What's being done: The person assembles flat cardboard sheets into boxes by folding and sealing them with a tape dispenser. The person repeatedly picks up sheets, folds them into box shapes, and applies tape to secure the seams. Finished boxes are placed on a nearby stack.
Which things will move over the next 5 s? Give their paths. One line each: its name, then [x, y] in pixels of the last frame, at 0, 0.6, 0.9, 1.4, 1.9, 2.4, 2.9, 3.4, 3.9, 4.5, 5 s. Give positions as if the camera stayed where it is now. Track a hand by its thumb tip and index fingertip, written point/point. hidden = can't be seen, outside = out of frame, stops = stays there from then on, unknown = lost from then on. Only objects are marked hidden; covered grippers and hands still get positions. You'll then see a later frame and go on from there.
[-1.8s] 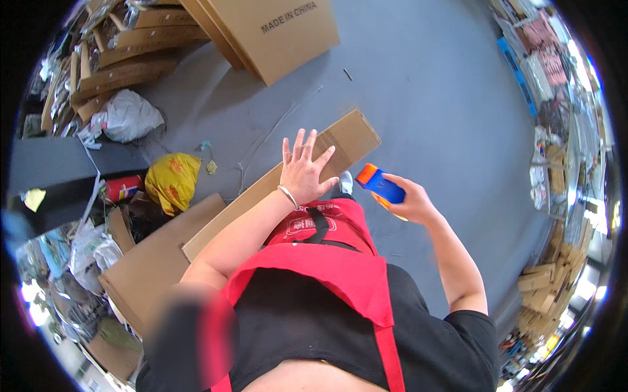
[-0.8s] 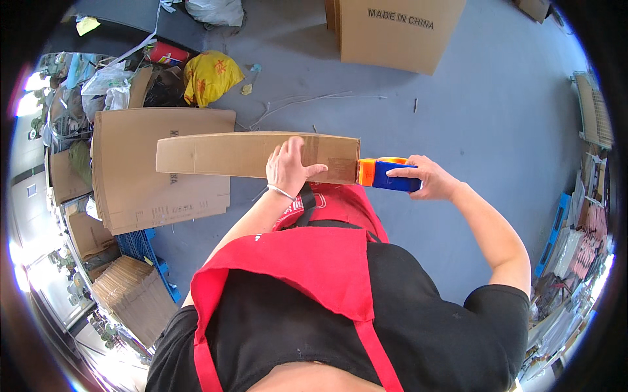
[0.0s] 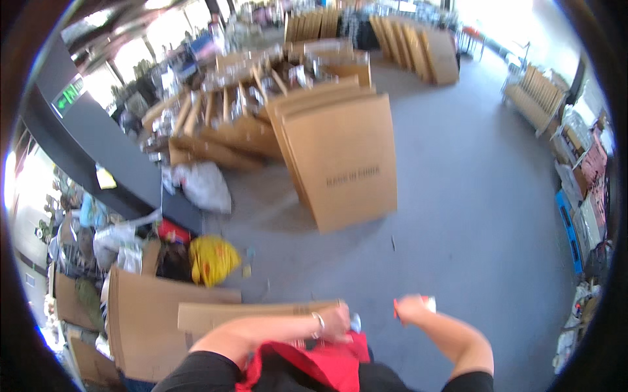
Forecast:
narrow brown cardboard box: [263, 314] [257, 323] [259, 317] [243, 324] [243, 324] [243, 324] [267, 322] [243, 324] [241, 320] [227, 317] [266, 326]
blue and orange tape dispenser: [414, 307] [337, 375] [305, 374] [254, 372] [228, 351] [235, 358] [245, 355] [243, 370] [248, 344] [193, 345] [210, 349]
left hand: [348, 338]/[337, 328] [312, 348]/[332, 329] [304, 342]/[321, 325] [266, 341]/[271, 346] [226, 320]/[227, 326] [242, 297]/[244, 297] [261, 306]/[266, 287] [230, 331]/[238, 309] [233, 331]/[238, 306] [200, 308]/[203, 312] [225, 302]/[230, 281]
right hand: [402, 318]/[400, 314] [325, 384]/[346, 378] [291, 383]/[310, 376] [249, 385]/[253, 375] [220, 366]/[224, 354] [226, 372]/[230, 359] [236, 368]/[240, 355] [233, 381]/[240, 369] [240, 355]/[252, 345] [185, 359]/[188, 347] [203, 360]/[206, 350]

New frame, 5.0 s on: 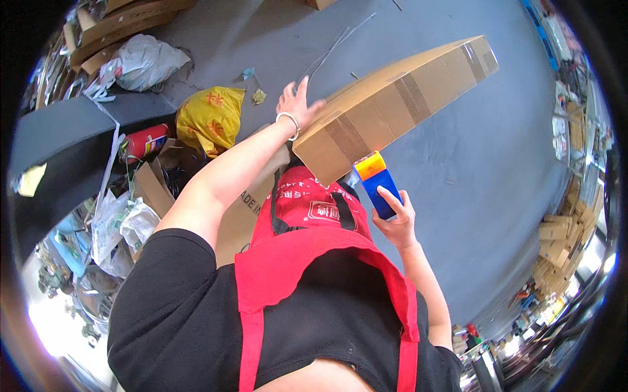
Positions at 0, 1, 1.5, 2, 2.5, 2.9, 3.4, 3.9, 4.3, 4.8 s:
narrow brown cardboard box: [402, 101] [388, 79] [405, 80] [354, 109] [354, 109] [354, 109] [354, 109] [339, 113] [341, 112] [346, 103]
blue and orange tape dispenser: [378, 184] [370, 172] [412, 118] [370, 129] [359, 126] [360, 127] [359, 136] stops
left hand: [327, 108]/[303, 81] [330, 153]/[340, 98] [353, 138]/[343, 109] [264, 199]/[265, 197] [316, 154]/[323, 151] [318, 160]/[324, 152] [292, 169]/[295, 170] [325, 153]/[313, 148] [316, 153]/[313, 142] [313, 126]/[298, 127]
right hand: [376, 211]/[380, 188] [364, 173]/[362, 156] [441, 147]/[419, 119] [407, 129]/[374, 131] [399, 130]/[366, 131] [399, 133]/[366, 133] [401, 141]/[366, 139] [398, 149]/[357, 140] [400, 148]/[359, 137] [403, 146]/[364, 137]

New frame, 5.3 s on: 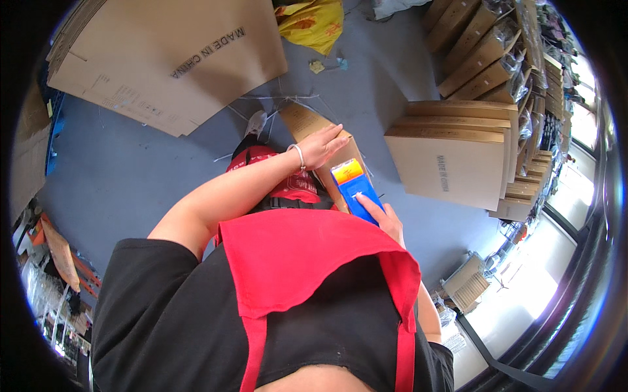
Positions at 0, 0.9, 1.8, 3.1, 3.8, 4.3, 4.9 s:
narrow brown cardboard box: [329, 167] [349, 191] [345, 221] [441, 181] stops
blue and orange tape dispenser: [357, 191] [377, 196] [401, 244] [443, 213] [330, 197] [312, 195] [344, 193]
bunch of white plastic straps: [280, 98] [280, 98] [280, 98] [280, 98] [280, 98] [283, 109] [311, 191]
left hand: [346, 141]/[339, 126] [357, 159]/[348, 129] [383, 283]/[415, 268] [449, 140]/[441, 131] [291, 129]/[288, 104] [280, 108]/[277, 106] [325, 220]/[324, 226]
right hand: [354, 226]/[362, 194] [384, 221]/[382, 205] [404, 253]/[404, 240] [448, 221]/[445, 212] [336, 203]/[334, 200] [317, 202]/[313, 201] [347, 201]/[345, 197]

